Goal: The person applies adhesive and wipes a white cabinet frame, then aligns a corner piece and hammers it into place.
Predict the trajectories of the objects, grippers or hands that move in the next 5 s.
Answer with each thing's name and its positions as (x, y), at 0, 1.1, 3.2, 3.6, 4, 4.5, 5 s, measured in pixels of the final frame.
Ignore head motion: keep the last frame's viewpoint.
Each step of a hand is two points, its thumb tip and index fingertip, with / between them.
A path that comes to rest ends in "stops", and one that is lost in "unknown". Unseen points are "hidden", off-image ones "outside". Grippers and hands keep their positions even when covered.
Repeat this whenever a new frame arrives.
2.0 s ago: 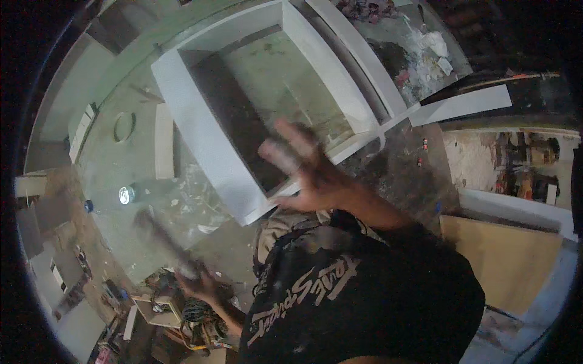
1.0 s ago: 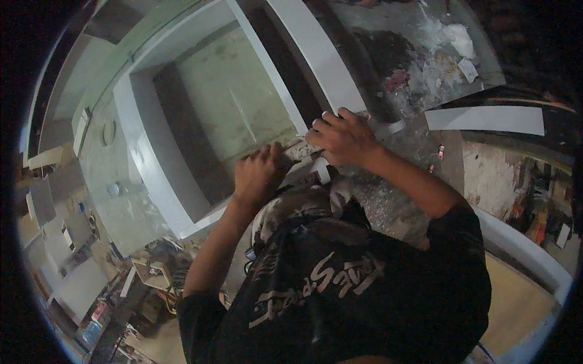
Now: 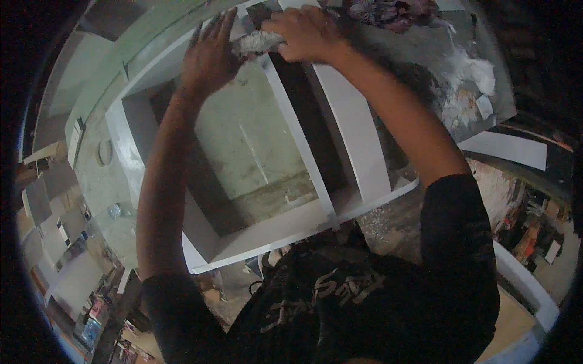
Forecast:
cloth-wrapped pressing block: (261, 42) hidden (419, 86) stops
small metal cutter blade: hidden hidden (136, 236) (136, 236) (136, 236) (138, 235) (157, 275)
left hand: (253, 49)/(234, 12) (260, 55)/(240, 53) (339, 214)/(344, 225) (351, 207)/(350, 201) (362, 246)/(367, 226) (333, 277)/(347, 247) (346, 254)/(351, 234)
right hand: (284, 44)/(267, 28) (273, 64)/(279, 27) (442, 117)/(447, 107) (189, 267)/(175, 263) (142, 222)/(136, 221) (139, 221)/(136, 219) (173, 267)/(163, 256)

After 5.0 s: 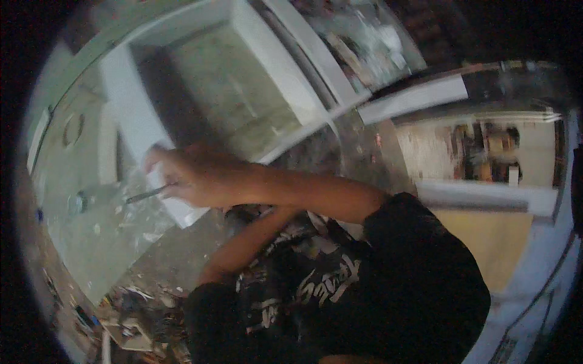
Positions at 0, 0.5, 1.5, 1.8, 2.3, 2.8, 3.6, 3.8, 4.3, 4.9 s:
small metal cutter blade: (148, 194) (380, 149) (351, 119) (348, 122) (343, 120) (330, 123) (333, 122) (329, 123) (324, 126) (322, 127)
white edge banding strip end: (337, 138) (321, 157) (327, 157) (330, 157) (332, 158) stops
left hand: (342, 184)/(337, 171) (342, 179)/(336, 186) (347, 176)/(353, 184) (351, 176)/(356, 184) (353, 179)/(357, 189) (350, 180)/(356, 191) (353, 179)/(361, 192) (351, 178)/(361, 192) (352, 176)/(359, 190) (353, 173)/(359, 185)
right hand: (167, 194)/(157, 173) (373, 151)/(382, 134) (338, 120)/(338, 115) (339, 122)/(336, 118) (333, 123)/(331, 124) (323, 129)/(318, 124) (323, 126)/(322, 124) (321, 127)/(321, 125) (319, 129)/(317, 126) (318, 132)/(314, 126)

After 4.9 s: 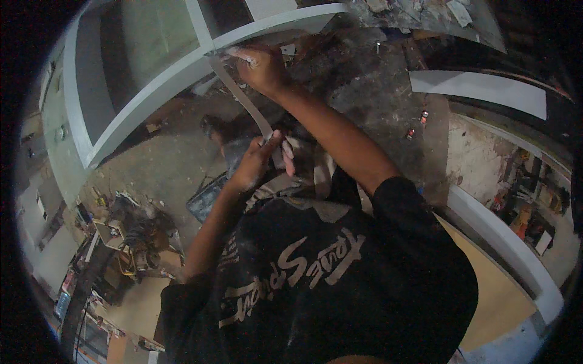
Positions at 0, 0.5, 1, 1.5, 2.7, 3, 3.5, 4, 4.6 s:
small metal cutter blade: (219, 53) (294, 102) (333, 108) (336, 86) outside outside outside outside hidden
white edge banding strip end: (244, 98) (218, 129) hidden hidden hidden hidden hidden hidden hidden
left hand: (278, 129)/(289, 151) (243, 150)/(248, 158) (64, 195)/(66, 194) (124, 86)/(114, 70) (202, 20)/(178, 3) (197, 11)/(179, 5) (197, 8)/(185, 12) outside unknown
right hand: (239, 61)/(227, 52) (297, 106)/(295, 102) (334, 110)/(335, 109) (333, 92)/(333, 92) outside outside outside outside outside

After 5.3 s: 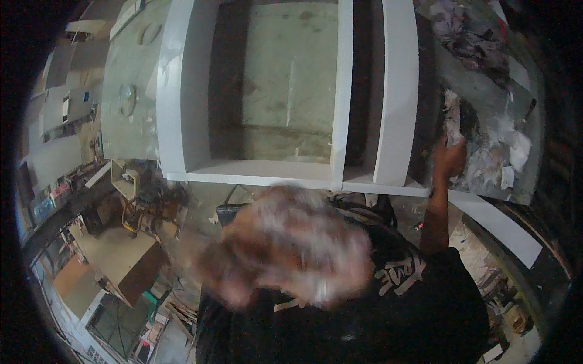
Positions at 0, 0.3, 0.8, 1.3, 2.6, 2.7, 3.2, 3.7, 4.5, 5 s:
cloth-wrapped pressing block: (452, 122) (452, 122) (452, 122) (452, 122) (452, 122) (452, 122) (472, 127) (363, 136) (338, 148) (339, 178)
left hand: (300, 352)/(329, 344) (332, 238)/(333, 222) (350, 235)/(356, 204) (274, 210)/(365, 190) (363, 163)/(365, 103) (341, 126)/(321, 90) (343, 167)/(327, 128) (327, 125)/(329, 86) (322, 145)/(325, 115) (316, 169)/(319, 142)
right hand: (445, 136)/(461, 139) (444, 133)/(461, 137) (454, 126)/(472, 118) (399, 224)/(330, 110) (470, 75)/(481, 67) (446, 111)/(470, 105) (465, 148)/(476, 143) (379, 164)/(382, 134) (353, 167)/(352, 156) (342, 192)/(356, 174)

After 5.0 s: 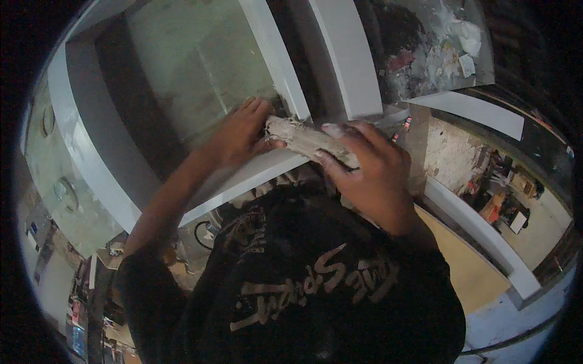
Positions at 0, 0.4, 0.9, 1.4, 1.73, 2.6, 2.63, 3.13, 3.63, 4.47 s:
cloth-wrapped pressing block: (312, 142) (312, 173) (312, 129) (288, 67) (278, 28) outside outside outside outside hidden
left hand: (280, 144)/(268, 113) (253, 177)/(254, 149) (264, 140)/(268, 105) (252, 109)/(248, 82) (247, 84)/(242, 62) (234, 54)/(221, 44) (234, 54)/(221, 43) (228, 51)/(215, 39) (220, 29)/(210, 19) outside
right hand: (326, 158)/(333, 132) (356, 194)/(370, 187) (342, 139)/(363, 135) (345, 61)/(367, 55) (339, 28)/(362, 21) outside outside outside outside outside

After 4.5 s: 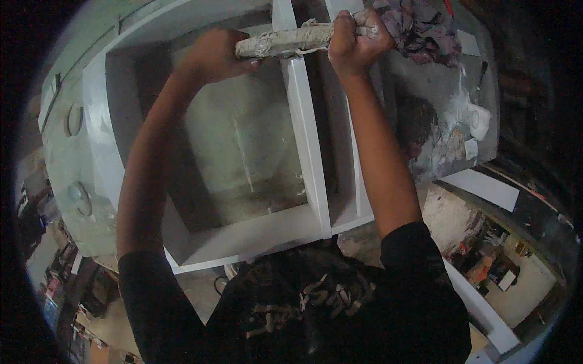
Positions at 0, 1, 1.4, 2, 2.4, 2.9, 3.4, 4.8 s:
cloth-wrapped pressing block: (293, 41) outside (248, 2) (265, 8) (264, 40) (283, 79) (293, 119) (309, 219)
left hand: (254, 64)/(247, 48) (246, 20)/(241, 10) (254, 16)/(245, 11) (250, 41)/(235, 34) (247, 74)/(236, 63) (256, 102)/(245, 91) (262, 137)/(253, 123) (273, 217)/(280, 196)
right hand: (343, 13)/(346, 28) outside outside outside (313, 2)/(323, 14) (331, 51)/(341, 68) (343, 101)/(350, 117) (349, 224)/(362, 228)

